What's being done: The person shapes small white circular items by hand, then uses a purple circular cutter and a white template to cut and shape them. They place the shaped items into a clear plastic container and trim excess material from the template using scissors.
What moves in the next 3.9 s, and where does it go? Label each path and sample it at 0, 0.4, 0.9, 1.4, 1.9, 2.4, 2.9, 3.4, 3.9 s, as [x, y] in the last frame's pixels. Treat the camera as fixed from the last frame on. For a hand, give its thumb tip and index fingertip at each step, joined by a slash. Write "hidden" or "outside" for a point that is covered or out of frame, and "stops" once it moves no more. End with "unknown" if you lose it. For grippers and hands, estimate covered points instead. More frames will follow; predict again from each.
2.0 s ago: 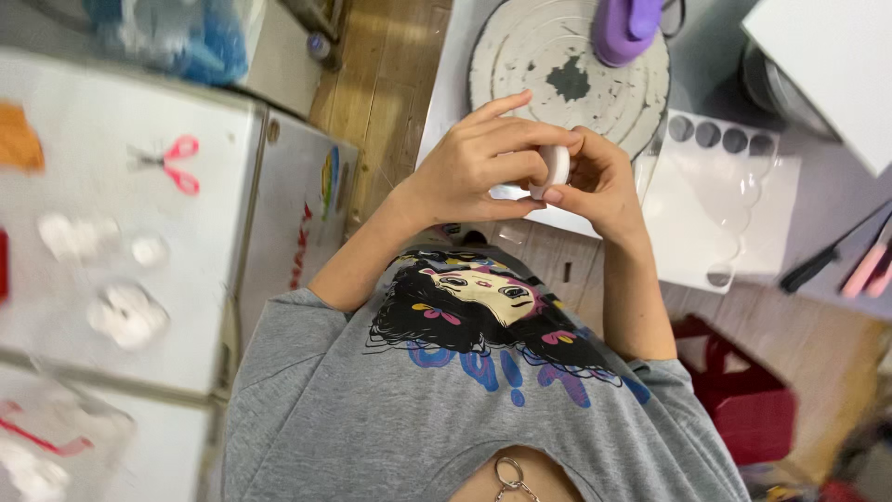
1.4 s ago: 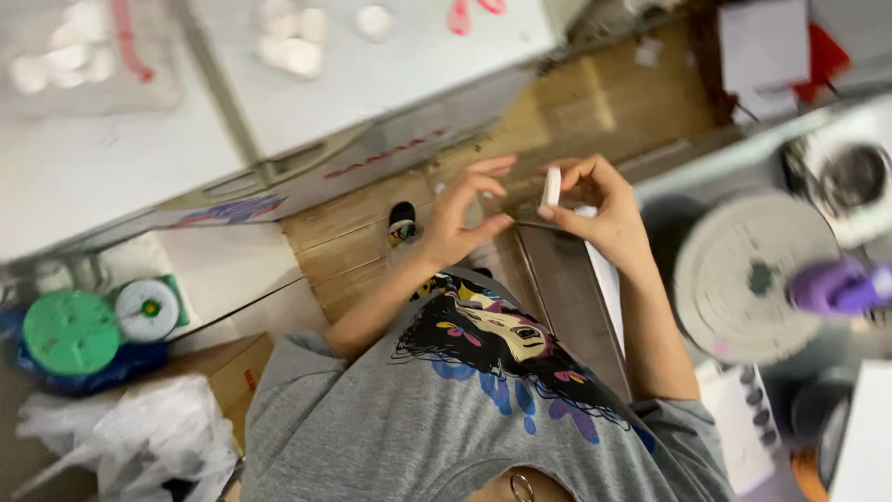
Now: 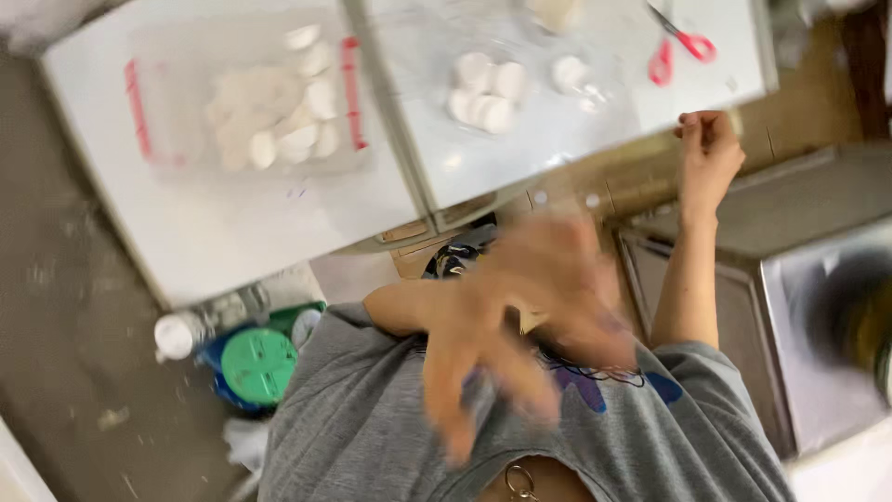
white paper disc: [539, 198] [539, 198] [539, 198] [539, 198] [539, 198] [539, 198] [547, 201] [608, 193] [805, 325]
white paper disc: [592, 201] [592, 201] [592, 201] [592, 201] [592, 201] [592, 201] [592, 202] [654, 175] [830, 293]
left hand: [495, 377]/[546, 349] [606, 240]/[602, 229] [564, 304]/[558, 296] [507, 368]/[497, 373] [553, 212]/[552, 207] [542, 206]/[540, 184] [550, 204]/[545, 189] [614, 190]/[616, 180] [808, 319]/[827, 290]
right hand: [693, 117]/[688, 121] [782, 310]/[775, 310] [634, 365]/[630, 358] [591, 385]/[576, 371] [614, 207]/[617, 205] [592, 195]/[605, 184] [587, 197]/[604, 194] [666, 177]/[664, 165] outside

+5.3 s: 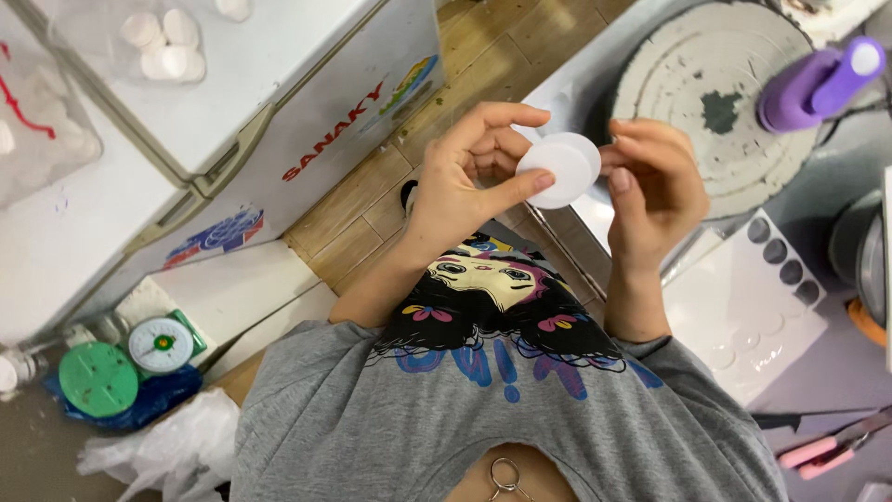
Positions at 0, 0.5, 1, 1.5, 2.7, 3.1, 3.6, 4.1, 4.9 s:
white paper disc: [553, 174] [161, 31] hidden hidden hidden hidden hidden hidden hidden
white paper disc: [570, 162] [405, 59] hidden hidden hidden hidden hidden hidden hidden
white sheet with circular holes: [739, 307] [739, 307] [739, 307] [739, 307] [705, 318] [731, 322] [748, 192] [718, 89] [716, 50]
left hand: [547, 178]/[544, 118] [279, 87]/[257, 76] [141, 13]/[125, 1] outside [650, 295]/[634, 284] [705, 273]/[728, 255] [724, 83]/[773, 79] outside outside
right hand: [604, 170]/[611, 156] [396, 50]/[403, 58] [297, 99]/[303, 83] [398, 114]/[410, 106] [658, 360]/[659, 371] [670, 394]/[676, 384] [772, 224]/[759, 238] [747, 114]/[743, 126] [722, 73]/[715, 83]

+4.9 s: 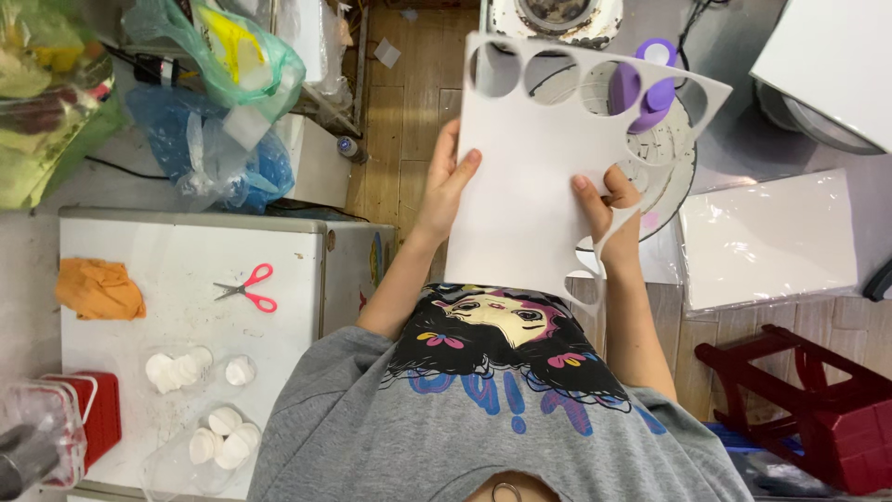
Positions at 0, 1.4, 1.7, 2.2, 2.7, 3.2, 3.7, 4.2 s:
white sheet with circular holes: [557, 167] [762, 168] [754, 173] [745, 173] [686, 177] [691, 160] [684, 145] [684, 147]
purple circle punch: [644, 89] [613, 145] [603, 144] [599, 143] [582, 145] [579, 148] [581, 149] [572, 154]
left hand: [478, 153]/[478, 125] [628, 148]/[641, 98] [640, 94]/[589, 75] [615, 126]/[607, 94] [591, 93]/[561, 80] [567, 95]/[542, 72] [567, 102]/[550, 74] [547, 115]/[551, 87]
right hand: [576, 181]/[578, 184] [727, 174]/[748, 191] [728, 179]/[753, 197] [719, 174]/[747, 194] [661, 179]/[672, 186] [661, 177]/[685, 191] stops

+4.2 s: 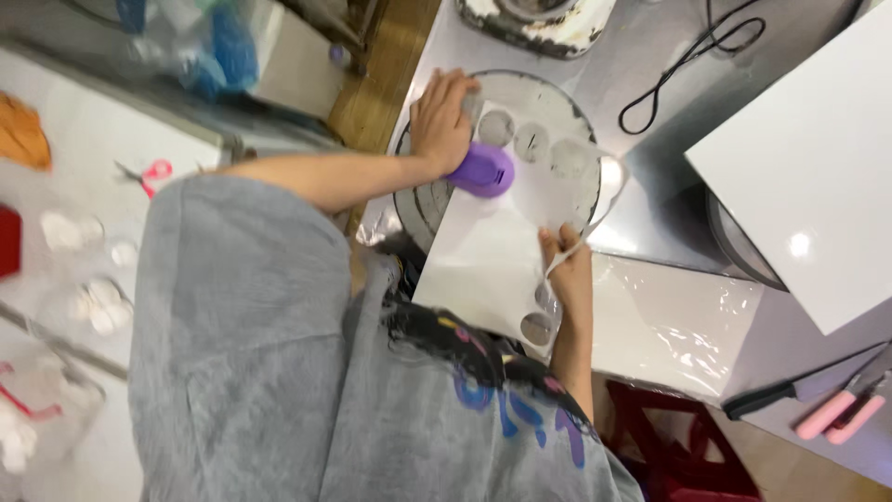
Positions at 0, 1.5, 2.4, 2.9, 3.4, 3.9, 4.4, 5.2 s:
white sheet with circular holes: [513, 223] [531, 191] [557, 151] [563, 146] [558, 139] [566, 136] [603, 103] [601, 107]
purple circle punch: [479, 169] [483, 169] [489, 160] [492, 159] [492, 161] [491, 160] [498, 158] [498, 155]
left hand: [458, 119]/[472, 90] [472, 111]/[477, 70] [499, 103]/[478, 52] [498, 99]/[479, 52] [484, 99]/[495, 58] [500, 100]/[489, 52] [513, 97]/[497, 45] [488, 94]/[506, 62]
right hand: [539, 231]/[554, 255] [558, 202]/[571, 227] [587, 158]/[602, 183] [589, 154]/[602, 180] [588, 157]/[602, 184] [590, 151]/[607, 177] [629, 115]/[643, 146] [625, 120]/[635, 152]

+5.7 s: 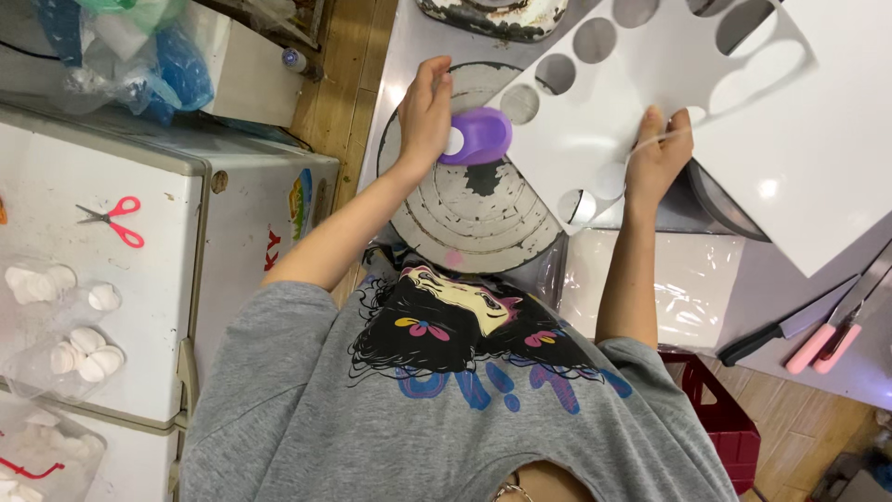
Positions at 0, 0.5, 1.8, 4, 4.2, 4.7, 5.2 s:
white sheet with circular holes: [641, 95] [596, 152] [714, 155] [593, 148] stops
left hand: [448, 76]/[447, 58] [488, 99]/[469, 90] [482, 143]/[473, 120] [476, 60]/[460, 57] [473, 64]/[445, 35] [464, 74]/[444, 42] [448, 83]/[455, 40]
right hand: [653, 109]/[660, 137] [599, 179]/[598, 203] [694, 192]/[678, 209] [537, 184]/[532, 200] stops

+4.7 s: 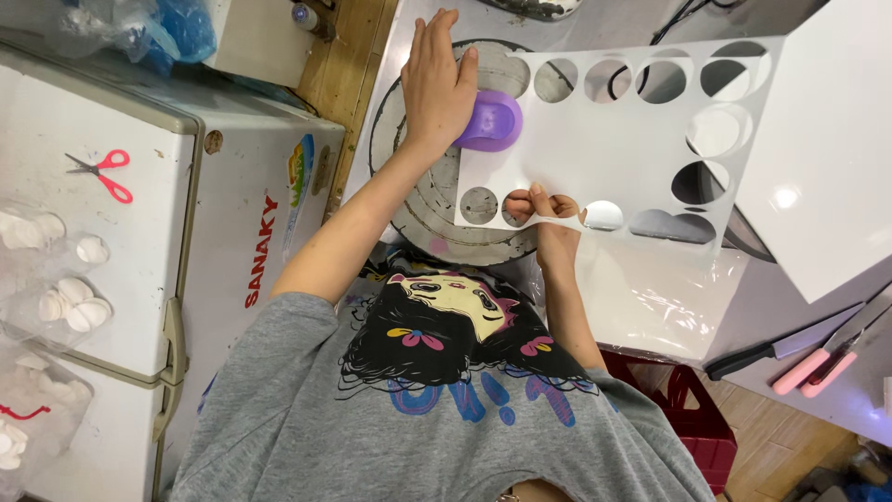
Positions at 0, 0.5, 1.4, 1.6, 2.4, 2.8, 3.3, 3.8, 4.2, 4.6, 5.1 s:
white sheet with circular holes: [613, 142] [607, 146] [631, 123] [631, 121] [692, 140] [729, 271] [664, 331] [623, 281] [620, 295] stops
purple circle punch: [485, 120] [485, 121] [498, 122] [498, 122] [481, 121] [461, 135] [461, 135] [461, 135] [461, 135] [467, 131] [449, 122]
left hand: [469, 55]/[451, 16] [452, 63]/[463, 15] [483, 53]/[471, 12] [475, 61]/[481, 25] [459, 52]/[450, 27] [543, 205]/[564, 184] [589, 295]/[582, 287] [577, 257]/[571, 244] [529, 307]/[542, 284] [478, 148]/[476, 102] [452, 103]/[439, 87]
right hand: [536, 185]/[525, 199] [536, 184]/[529, 195] [545, 152]/[525, 164] [546, 155]/[535, 168] [604, 169]/[603, 179] [639, 273]/[618, 272] [595, 326]/[580, 318] [598, 325]/[605, 318] [604, 289]/[617, 281] [618, 283]/[624, 277] [587, 269]/[590, 260]

